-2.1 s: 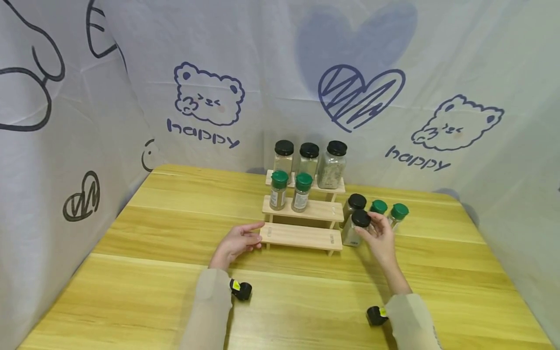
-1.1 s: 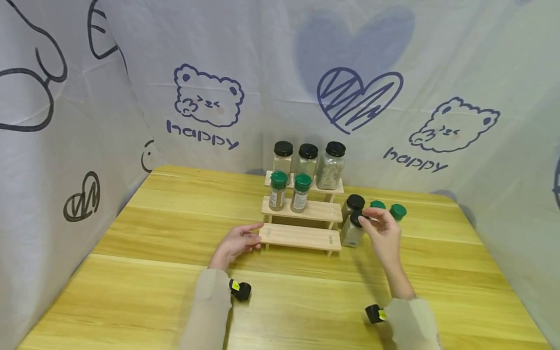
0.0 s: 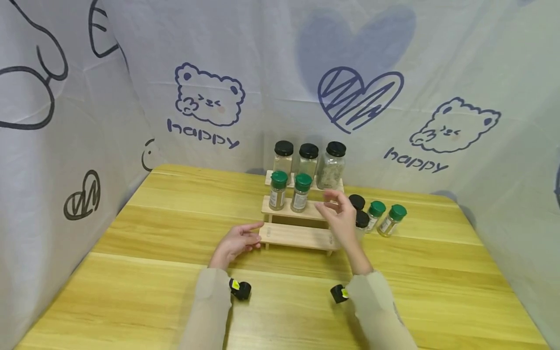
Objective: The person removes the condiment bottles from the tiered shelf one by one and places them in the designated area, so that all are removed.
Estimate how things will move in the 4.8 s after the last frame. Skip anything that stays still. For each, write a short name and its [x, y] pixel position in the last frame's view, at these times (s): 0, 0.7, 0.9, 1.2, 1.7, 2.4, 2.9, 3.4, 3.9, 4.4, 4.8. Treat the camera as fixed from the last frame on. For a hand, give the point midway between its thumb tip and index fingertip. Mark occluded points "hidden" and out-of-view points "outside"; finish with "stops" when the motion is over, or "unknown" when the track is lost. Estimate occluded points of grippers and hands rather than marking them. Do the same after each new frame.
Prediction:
small green-capped spice bottle: [301, 193] [301, 193] [300, 193] [302, 193] [305, 196] [324, 208] [337, 220] [349, 228] [368, 236] [378, 239] [379, 235]
right hand: [316, 196] [302, 183] [300, 184] [300, 186] [304, 188] [326, 198] [339, 211] [351, 220] [369, 228] [378, 229] [377, 226]

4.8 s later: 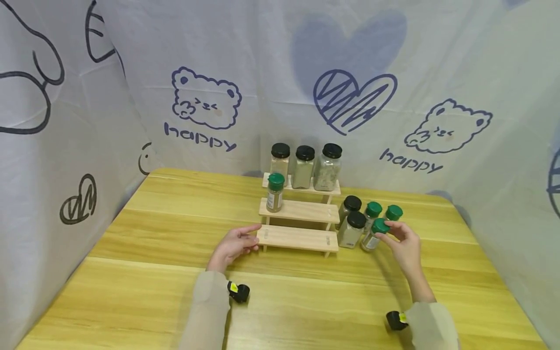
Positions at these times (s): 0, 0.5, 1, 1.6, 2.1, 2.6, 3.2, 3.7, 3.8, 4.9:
right hand: [374, 226] [372, 225] [371, 224] [381, 226] [374, 233] [348, 232] [316, 218] [305, 208] [302, 207] [278, 184]

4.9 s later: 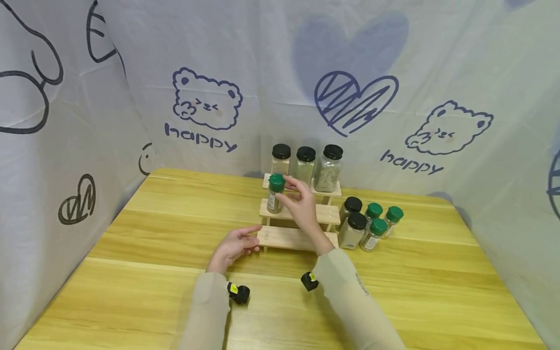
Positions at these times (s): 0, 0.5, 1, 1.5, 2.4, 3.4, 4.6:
small green-capped spice bottle: [276, 193] [276, 194] [279, 195] [291, 199] [312, 211] [340, 228] [379, 246]
right hand: [279, 185] [275, 187] [279, 187] [293, 190] [314, 202] [343, 219] [383, 237]

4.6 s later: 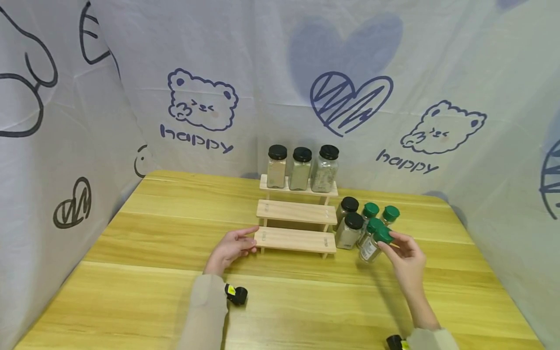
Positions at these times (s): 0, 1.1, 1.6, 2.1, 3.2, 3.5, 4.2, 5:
small green-capped spice bottle: [375, 245] [389, 236] stops
right hand: [379, 236] [388, 227] [386, 228] [388, 226] [380, 229] [366, 228] [341, 220] [333, 189]

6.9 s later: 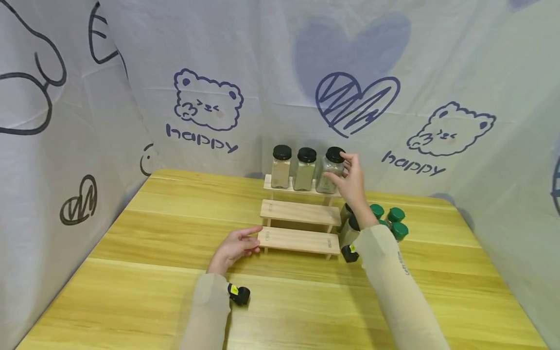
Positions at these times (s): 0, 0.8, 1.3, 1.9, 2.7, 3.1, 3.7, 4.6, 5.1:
large glass jar with black lid: [331, 171] [333, 173] [334, 177] [340, 187] [350, 208] [356, 223] [363, 240] [359, 252] [358, 253]
right hand: [328, 163] [329, 167] [332, 169] [341, 176] [353, 200] [360, 216] [367, 234] [361, 246] [360, 247]

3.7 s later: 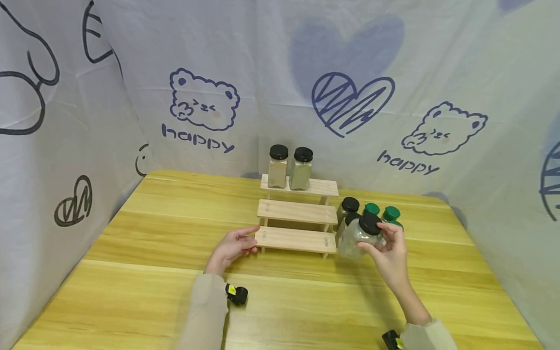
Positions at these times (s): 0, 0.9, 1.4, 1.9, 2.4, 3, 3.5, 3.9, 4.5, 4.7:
large glass jar with black lid: [359, 238] [355, 250] [355, 251] [355, 251] [352, 252] [352, 252] [352, 252] [352, 252] [352, 252] hidden
right hand: [363, 233] [357, 245] [356, 246] [356, 243] [359, 238] [349, 232] [330, 222] [323, 203] [312, 172] [312, 163]

